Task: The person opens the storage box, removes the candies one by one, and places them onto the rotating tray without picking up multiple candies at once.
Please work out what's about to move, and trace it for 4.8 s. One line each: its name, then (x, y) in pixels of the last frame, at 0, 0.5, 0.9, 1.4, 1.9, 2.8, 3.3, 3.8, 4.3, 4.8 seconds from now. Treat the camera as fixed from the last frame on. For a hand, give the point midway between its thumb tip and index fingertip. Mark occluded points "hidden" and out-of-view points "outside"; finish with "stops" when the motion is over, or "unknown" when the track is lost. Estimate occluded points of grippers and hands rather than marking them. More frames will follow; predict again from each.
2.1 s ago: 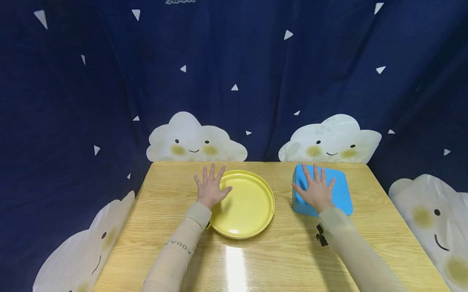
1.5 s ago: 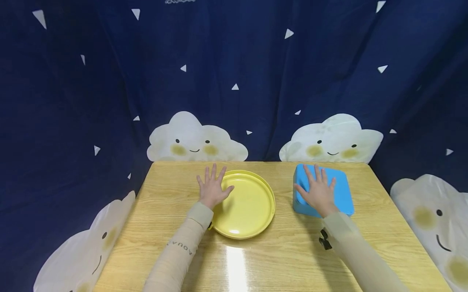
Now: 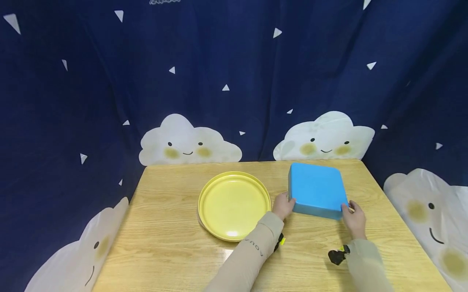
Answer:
blue square lid: (318, 187) (318, 186) (317, 187) (312, 191) (310, 197) (309, 209) (309, 214) stops
blue square storage box: (317, 195) (317, 195) (316, 195) (312, 199) (309, 206) (308, 216) (308, 221) stops
left hand: (294, 195) (297, 197) (296, 199) (294, 210) (293, 218) (291, 229) (289, 235) (286, 226) (285, 210) (283, 208)
right hand: (350, 202) (349, 202) (348, 203) (345, 206) (344, 212) (344, 224) (345, 230) (344, 226) (337, 211) (332, 201)

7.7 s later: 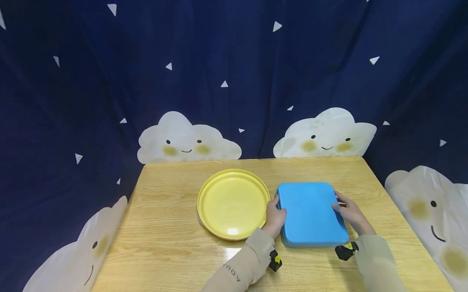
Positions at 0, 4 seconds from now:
blue square lid: (312, 212) (379, 239)
left hand: (282, 202) (369, 248)

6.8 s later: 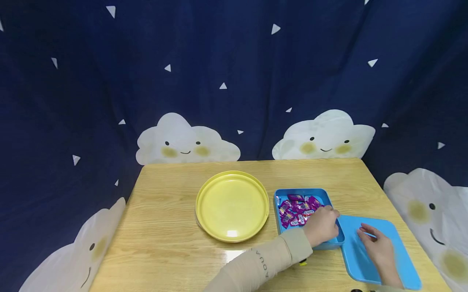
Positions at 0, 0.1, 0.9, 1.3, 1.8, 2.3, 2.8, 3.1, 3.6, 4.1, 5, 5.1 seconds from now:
left hand: (339, 220) (333, 217) (307, 217) (301, 217) (298, 218) (298, 219) (301, 216) (305, 212) (309, 201) (286, 182) (237, 180) (234, 181)
right hand: (362, 226) (356, 227) (345, 231) stops

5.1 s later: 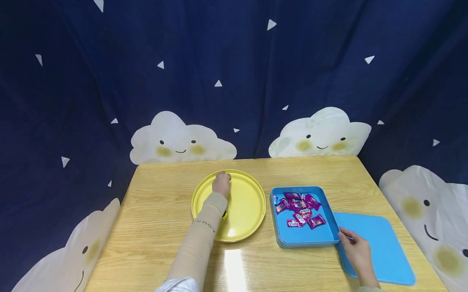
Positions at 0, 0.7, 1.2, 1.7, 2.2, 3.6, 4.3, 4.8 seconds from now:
left hand: (231, 180) (224, 186) (223, 186) (224, 186) (241, 178) (302, 212) (299, 220) (301, 221)

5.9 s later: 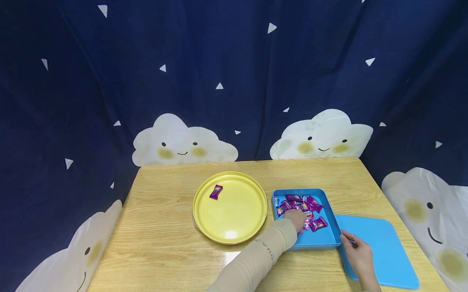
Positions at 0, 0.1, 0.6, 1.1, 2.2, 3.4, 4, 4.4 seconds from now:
pink and white wrapped candy: (301, 230) (301, 230) hidden hidden (252, 178) (234, 188) (234, 188) hidden
left hand: (304, 223) (304, 224) (300, 223) (300, 220) (252, 180) (232, 186) (232, 187) (237, 183)

